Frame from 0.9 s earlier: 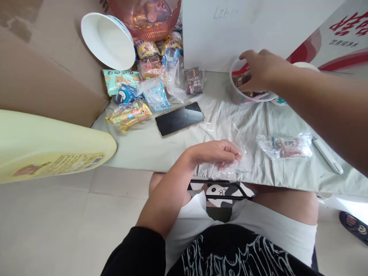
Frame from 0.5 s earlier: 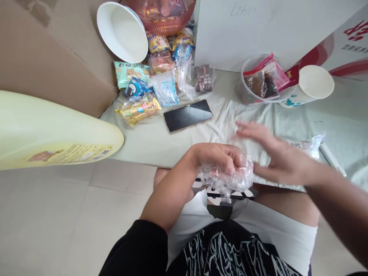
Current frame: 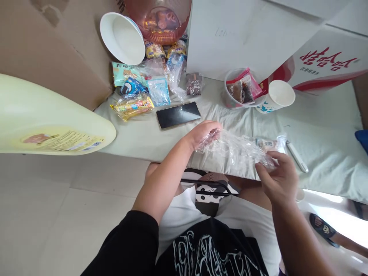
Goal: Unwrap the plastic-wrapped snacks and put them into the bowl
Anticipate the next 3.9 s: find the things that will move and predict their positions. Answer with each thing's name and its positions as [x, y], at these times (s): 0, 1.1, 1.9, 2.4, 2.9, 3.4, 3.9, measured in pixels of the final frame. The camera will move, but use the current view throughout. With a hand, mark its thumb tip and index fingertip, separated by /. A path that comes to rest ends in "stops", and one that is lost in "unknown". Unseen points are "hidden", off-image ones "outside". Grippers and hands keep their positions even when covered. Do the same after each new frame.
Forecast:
clear plastic wrap sheet: [236, 150] [245, 131] [245, 141] [239, 135] [244, 138] [245, 165] [239, 165]
left hand: [222, 127]/[216, 131] [219, 125]/[208, 112] [227, 133]/[205, 132] [207, 126]/[203, 124] [212, 135]/[219, 129] [240, 166]/[240, 159] [241, 147]/[233, 142]
right hand: [256, 163]/[262, 156] [268, 146]/[268, 124] [268, 164]/[258, 145] [267, 138]/[264, 147] [260, 139]/[258, 126] [249, 161]/[236, 158] [250, 163]/[239, 148]

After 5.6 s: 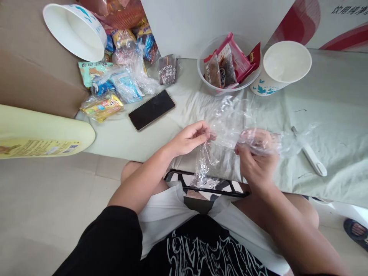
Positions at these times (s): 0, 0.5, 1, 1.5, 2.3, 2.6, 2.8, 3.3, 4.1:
clear plastic wrap sheet: [221, 142] [233, 163] [215, 158] [218, 149] [213, 153] [215, 138] [214, 139] [202, 128] hidden
left hand: [216, 137]/[207, 137] [216, 144]/[215, 142] [215, 138]/[216, 135] [216, 149]/[217, 126] [206, 135]/[202, 148] [191, 126]/[195, 125] [208, 141]/[211, 135] [206, 130]/[201, 129] [321, 25]/[302, 38]
right hand: [236, 141]/[237, 136] [229, 146]/[229, 140] [238, 148]/[225, 149] [220, 147]/[231, 123] [232, 143]/[222, 154] [222, 146]/[225, 136] [221, 146]/[223, 146] [232, 145]/[225, 138] [273, 123]/[265, 123]

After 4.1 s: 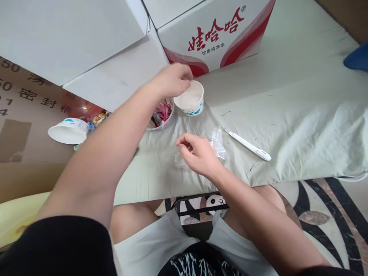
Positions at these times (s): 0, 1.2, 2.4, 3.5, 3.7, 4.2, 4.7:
blue snack packet: hidden [172, 157] [169, 172] [169, 171] [165, 168] [164, 167] [161, 166]
pale orange snack packet: hidden [174, 157] [171, 173] [171, 173] [167, 170] [166, 169] [163, 167]
clear plastic wrap sheet: [216, 144] [183, 154] [185, 166] [186, 165] [186, 162] [181, 163] [179, 161]
white utility knife: [248, 145] [248, 145] [248, 145] [248, 145] [248, 145] [248, 145] [229, 137]
left hand: [184, 78]/[182, 85] [149, 156]/[143, 148] [168, 175]/[170, 173] [166, 167]/[164, 166] [161, 165]/[160, 163] [160, 164]/[160, 160] [157, 163]/[157, 159]
right hand: [181, 147]/[176, 149] [190, 152]/[185, 138] [170, 169]/[171, 167] [169, 166]/[168, 161] [180, 153]/[180, 147] [212, 139]/[215, 126] [228, 140]/[228, 132]

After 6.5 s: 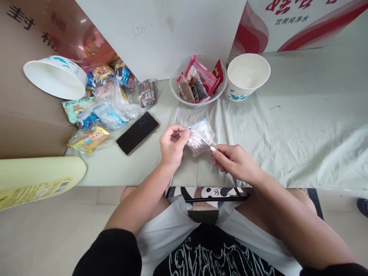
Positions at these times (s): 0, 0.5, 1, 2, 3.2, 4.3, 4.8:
blue snack packet: [200, 136] [199, 139] [198, 142] [204, 142] [206, 139] [212, 145] [215, 140]
pale orange snack packet: [200, 139] [200, 141] [198, 142] [206, 142] [206, 139] [211, 145] [214, 140]
clear plastic wrap sheet: [200, 136] [200, 140] [205, 149] [204, 142] [203, 138] [212, 145] [217, 140]
white utility knife: [214, 150] [245, 127] [257, 131] stops
left hand: [191, 130]/[184, 133] [189, 133]/[186, 138] [202, 143]/[199, 133] [181, 132]/[181, 131] [173, 125]/[169, 122] [200, 141]/[202, 141] [202, 152]/[205, 135]
right hand: [211, 152]/[216, 165] [243, 130]/[240, 126] [220, 152]/[206, 146] [228, 142]/[229, 139] [238, 141]/[230, 139] [230, 138]/[233, 138] [241, 130]/[242, 131]

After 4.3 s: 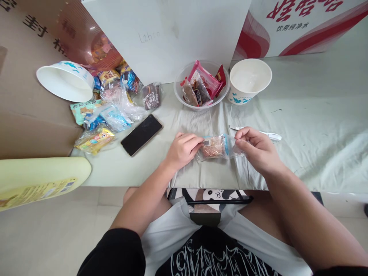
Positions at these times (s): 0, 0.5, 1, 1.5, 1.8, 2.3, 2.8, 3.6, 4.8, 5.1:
blue snack packet: [214, 146] [218, 142] [209, 142] [209, 136] [209, 137] [204, 141] [204, 140] [210, 132] [205, 141] [205, 141]
pale orange snack packet: [213, 147] [217, 142] [209, 142] [207, 142] [205, 143] [203, 144] [202, 145] [209, 131] [204, 140] [204, 140]
clear plastic wrap sheet: [215, 147] [220, 142] [211, 141] [212, 136] [211, 137] [208, 141] [209, 140] [207, 131] [214, 131] [214, 119]
left hand: [203, 143]/[204, 142] [205, 154]/[207, 137] [185, 129]/[186, 132] [187, 137]/[185, 127] [195, 144]/[194, 143] [184, 135]/[184, 141] [186, 138]/[186, 143] [190, 149]/[183, 129] [157, 118]/[163, 122] [166, 123]/[165, 112]
right hand: [233, 140]/[235, 140] [244, 132]/[244, 133] [246, 130]/[244, 136] [251, 134]/[247, 124] [235, 140]/[228, 137] [244, 140]/[234, 142] [244, 133]/[238, 135] [249, 130]/[252, 120] [269, 121]/[271, 111] [252, 138]/[251, 135]

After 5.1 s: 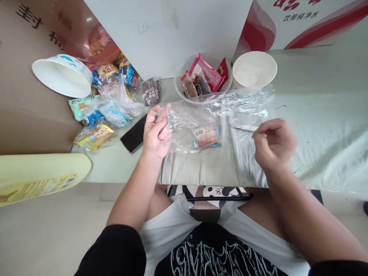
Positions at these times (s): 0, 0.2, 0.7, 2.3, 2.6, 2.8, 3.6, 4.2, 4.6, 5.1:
blue snack packet: [206, 137] [206, 137] [198, 144] [178, 79] [181, 70] [178, 70] [184, 92] stops
pale orange snack packet: [205, 136] [205, 136] [199, 146] [177, 81] [181, 68] [178, 67] [199, 52] [214, 41] [210, 50] hidden
clear plastic wrap sheet: [216, 115] [209, 117] [219, 113] [191, 120] [200, 122] [200, 145] [191, 142] [193, 135] stops
left hand: [166, 119]/[164, 108] [162, 119]/[163, 109] [167, 119]/[169, 113] [174, 132]/[181, 118] [186, 151]/[198, 147] [198, 182]/[209, 189] [200, 174]/[211, 179] [200, 170]/[214, 174] stops
right hand: [254, 135]/[253, 132] [222, 145]/[220, 135] [200, 154]/[199, 143] [191, 95]/[182, 54] [193, 89]/[187, 40] [190, 91]/[182, 41] unknown

